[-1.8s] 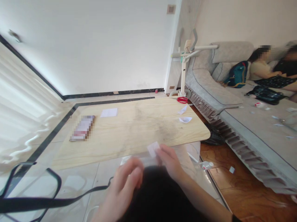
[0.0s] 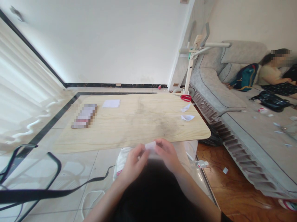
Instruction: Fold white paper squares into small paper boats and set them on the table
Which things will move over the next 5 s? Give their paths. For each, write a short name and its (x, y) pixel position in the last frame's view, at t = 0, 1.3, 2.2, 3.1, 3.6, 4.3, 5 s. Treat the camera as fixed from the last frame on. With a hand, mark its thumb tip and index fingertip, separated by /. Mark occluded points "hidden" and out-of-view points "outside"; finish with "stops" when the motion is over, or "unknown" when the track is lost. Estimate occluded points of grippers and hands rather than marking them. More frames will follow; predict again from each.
left hand: (149, 150)/(145, 160) (149, 148)/(151, 149) (146, 144)/(148, 149) (145, 147)/(147, 148) (148, 151)/(150, 147) (147, 152)/(148, 141) (147, 146)/(150, 147)
right hand: (154, 146)/(151, 147) (155, 147)/(152, 145) (155, 149)/(151, 150) (153, 151)/(151, 147) (157, 149)/(159, 143) (157, 147)/(155, 145) (154, 148)/(153, 143)

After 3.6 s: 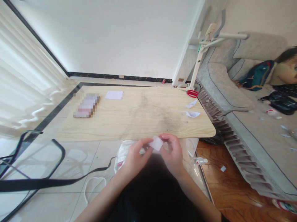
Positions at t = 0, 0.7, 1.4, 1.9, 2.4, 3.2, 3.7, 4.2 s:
left hand: (151, 146)/(153, 142) (149, 147)/(152, 136) (150, 141)/(153, 141) (151, 143)/(153, 139) (152, 144)/(155, 139) (151, 141)/(153, 137) (151, 143)/(155, 141) (152, 143)/(152, 137)
right hand: (160, 145)/(163, 139) (160, 142)/(158, 140) (157, 144)/(156, 139) (157, 141)/(159, 138) (157, 142)/(160, 139) (153, 144)/(154, 146) stops

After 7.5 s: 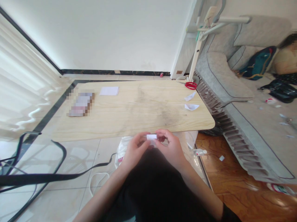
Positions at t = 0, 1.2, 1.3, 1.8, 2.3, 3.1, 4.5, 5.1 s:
left hand: (152, 140)/(151, 135) (150, 138)/(152, 138) (149, 137)/(153, 137) (150, 137)/(152, 137) (148, 137)/(150, 136) (146, 137)/(149, 139) (151, 141)/(152, 141) (152, 140)/(154, 140)
right hand: (156, 141)/(154, 134) (153, 142)/(147, 139) (153, 143)/(147, 139) (155, 139)/(155, 136) (150, 140)/(148, 142) (149, 143)/(148, 145) (156, 137)/(155, 138) (155, 139)/(154, 139)

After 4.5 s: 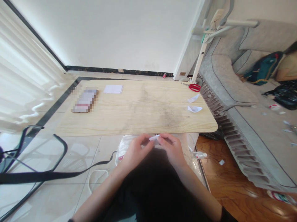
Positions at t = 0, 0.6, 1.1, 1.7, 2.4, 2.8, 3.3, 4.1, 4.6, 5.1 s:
folded white paper: (155, 139) (156, 140) (156, 140) (155, 142) (157, 143) (157, 143) (154, 142) (156, 147) (157, 149) (155, 145)
left hand: (154, 141)/(154, 141) (155, 140)/(157, 141) (155, 140)/(158, 141) (156, 141)/(157, 149) (157, 141)/(157, 148) (154, 140)/(155, 148) (155, 141)/(155, 150) (157, 144)/(156, 154) (160, 147)/(159, 155) (152, 143)/(151, 155)
right hand: (158, 138)/(157, 138) (158, 139)/(156, 139) (159, 138)/(157, 140) (157, 140)/(155, 142) (159, 138)/(158, 141) (158, 138)/(157, 143) (157, 141)/(157, 151) (157, 141)/(156, 146) (159, 140)/(160, 151) (157, 142)/(160, 153)

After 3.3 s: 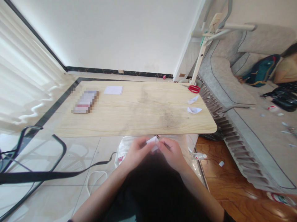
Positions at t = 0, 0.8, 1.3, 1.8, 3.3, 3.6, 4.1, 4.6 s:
folded white paper: (154, 143) (156, 147) (157, 149) (155, 146) (156, 143) (158, 142) (155, 142) (156, 138)
left hand: (155, 141)/(155, 150) (157, 144)/(155, 154) (160, 147)/(159, 155) (152, 143)/(151, 156) (157, 144)/(158, 152) (157, 142)/(158, 151) (157, 143)/(157, 150) (156, 139)/(157, 147)
right hand: (157, 142)/(157, 151) (157, 142)/(156, 146) (159, 141)/(160, 152) (157, 143)/(159, 154) (159, 141)/(164, 151) (161, 139)/(161, 144) (155, 136)/(159, 144) (158, 139)/(161, 147)

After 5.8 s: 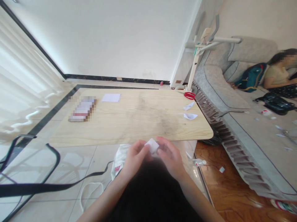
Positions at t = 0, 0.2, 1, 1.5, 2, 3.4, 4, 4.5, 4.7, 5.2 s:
left hand: (151, 144)/(151, 149) (153, 147)/(152, 149) (155, 152)/(156, 153) (152, 148)/(152, 152) (152, 149)/(152, 151) (145, 147)/(149, 152) (145, 148)/(149, 153) (145, 147)/(149, 154) (145, 148)/(148, 155) (144, 149)/(147, 156)
right hand: (158, 149)/(156, 139) (155, 149)/(153, 146) (157, 146)/(158, 150) (156, 146)/(156, 146) (155, 150)/(155, 148) (154, 152)/(157, 151) stops

